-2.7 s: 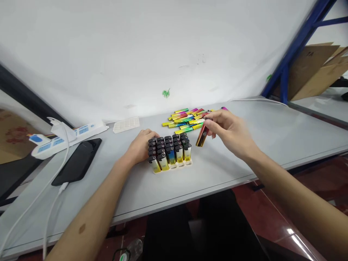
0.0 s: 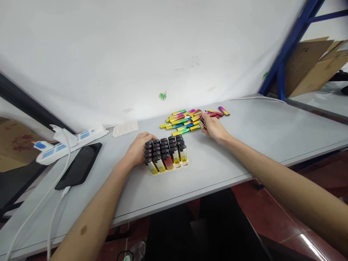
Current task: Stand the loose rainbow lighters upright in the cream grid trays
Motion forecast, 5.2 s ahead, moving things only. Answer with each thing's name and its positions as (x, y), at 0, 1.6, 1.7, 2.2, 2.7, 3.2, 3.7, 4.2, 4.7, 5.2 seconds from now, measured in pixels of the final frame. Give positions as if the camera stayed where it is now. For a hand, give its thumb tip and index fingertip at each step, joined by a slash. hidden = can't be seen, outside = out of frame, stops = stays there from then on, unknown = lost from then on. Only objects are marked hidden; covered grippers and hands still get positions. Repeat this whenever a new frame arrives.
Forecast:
silver and gold lighter: (203, 123) (201, 124) (200, 124) (195, 133) (177, 159) stops
green and gold lighter: hidden hidden hidden hidden (191, 130) (196, 129) (199, 129) (204, 124) (205, 120) (212, 123)
right hand: (202, 110)/(205, 128) (198, 114)/(198, 129) (194, 119)/(199, 128) (200, 118)/(200, 125) (175, 162)/(176, 154) (186, 129)/(188, 128) (202, 132)/(199, 128) (202, 123)/(204, 124) (201, 122)/(204, 125) (210, 112)/(214, 126)

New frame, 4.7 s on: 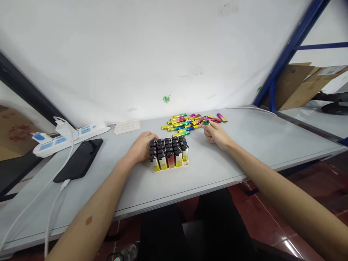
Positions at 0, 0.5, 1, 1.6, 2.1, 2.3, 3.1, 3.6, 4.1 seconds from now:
green and gold lighter: (206, 124) (212, 127) (213, 127) (200, 142) (189, 153) (188, 156) (187, 153) (187, 157) (187, 157)
left hand: (155, 148)/(159, 144) (155, 149)/(159, 143) (155, 149)/(159, 143) (156, 149)/(159, 143) (154, 148)/(158, 143) (153, 147)/(158, 143) (195, 159)/(182, 144) (191, 158)/(181, 133) (164, 169)/(153, 138)
right hand: (202, 126)/(205, 129) (211, 117)/(214, 130) (212, 117)/(215, 130) (202, 135)/(201, 137) (193, 152)/(195, 147) (190, 157)/(194, 151) (191, 154)/(196, 153) (191, 146)/(185, 145) (189, 147)/(187, 141)

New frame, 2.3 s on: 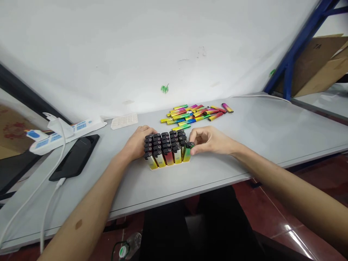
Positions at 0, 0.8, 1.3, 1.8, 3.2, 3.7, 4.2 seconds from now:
cream grid tray full of lighters: (168, 156) (175, 151) (173, 151) (168, 155) stops
left hand: (151, 142)/(157, 138) (195, 155)/(181, 138) (190, 155)/(180, 127) (161, 166)/(148, 133) (164, 164)/(148, 133) stops
right hand: (190, 154)/(194, 147) (191, 150)/(197, 149) (191, 141)/(183, 140) (189, 143)/(186, 136) (189, 140)/(178, 137) (189, 141)/(187, 137) (191, 138)/(186, 137)

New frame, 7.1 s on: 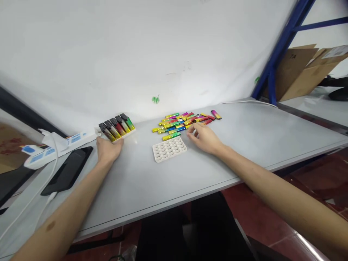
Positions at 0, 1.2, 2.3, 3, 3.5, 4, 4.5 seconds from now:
cream grid tray: (169, 149) (173, 146) (173, 147) (173, 147) (182, 150) (186, 151) (194, 155)
red and gold lighter: (207, 121) (198, 114) (200, 125) (198, 125) (196, 127) (188, 134) (179, 140)
left hand: (123, 138)/(107, 135) (172, 156)/(169, 139) (172, 155)/(170, 143) (168, 160)/(162, 145) (176, 164)/(171, 145) (179, 162)/(174, 144) (187, 166)/(181, 137)
right hand: (188, 134)/(188, 133) (197, 117)/(193, 113) (199, 108)/(200, 126) (195, 115)/(203, 129) (193, 121)/(201, 132) (184, 127)/(189, 134) (177, 136)/(181, 132)

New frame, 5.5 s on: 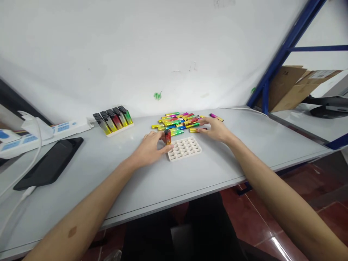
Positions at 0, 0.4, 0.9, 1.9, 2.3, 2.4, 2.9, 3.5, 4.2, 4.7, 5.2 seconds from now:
cream grid tray: (184, 149) (182, 149) (183, 149) (185, 151) (185, 151) (184, 151) (189, 153) (189, 156) (177, 155) stops
red and gold lighter: (168, 138) (165, 138) (166, 138) (168, 139) (168, 140) (167, 140) (172, 140) (172, 143) (161, 141) stops
red and gold lighter: (199, 128) (200, 127) (199, 126) (203, 128) (203, 127) (204, 126) (188, 132) (179, 141) (167, 140) stops
red and gold lighter: (210, 120) (210, 120) (210, 120) (210, 120) (210, 120) (210, 120) (210, 120) (210, 120) (205, 119) (208, 118) (200, 124)
left hand: (173, 146)/(166, 143) (168, 144)/(162, 146) (168, 145)/(162, 146) (169, 147)/(165, 147) (172, 145)/(166, 147) (171, 144)/(166, 147) (175, 147)/(172, 148) (179, 149)/(171, 151) (169, 148)/(159, 148) stops
right hand: (199, 130)/(198, 125) (198, 129)/(202, 127) (196, 116)/(196, 128) (199, 120)/(204, 133) (200, 118)/(204, 131) (201, 117)/(204, 130) (187, 130)/(187, 128) (177, 143)/(184, 141) (211, 123)/(214, 122) (212, 118)/(216, 119) (198, 116)/(199, 127)

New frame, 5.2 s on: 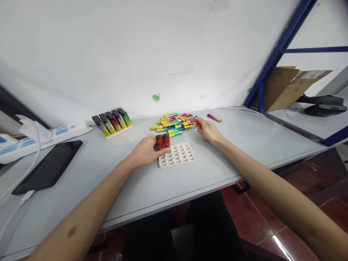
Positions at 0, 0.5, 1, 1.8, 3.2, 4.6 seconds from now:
cream grid tray: (176, 155) (176, 155) (177, 155) (178, 157) (179, 163) (173, 159)
red and gold lighter: (198, 124) (201, 125) (201, 125) (196, 130) (178, 142) (170, 144)
left hand: (170, 149)/(158, 150) (170, 149)/(158, 152) (170, 148)/(157, 149) (173, 151)/(164, 149) (179, 153)/(168, 151) (173, 150)/(162, 149)
right hand: (196, 116)/(197, 127) (199, 116)/(203, 129) (200, 116)/(201, 128) (191, 121)/(194, 130) (176, 142)/(181, 142) (215, 121)/(217, 119)

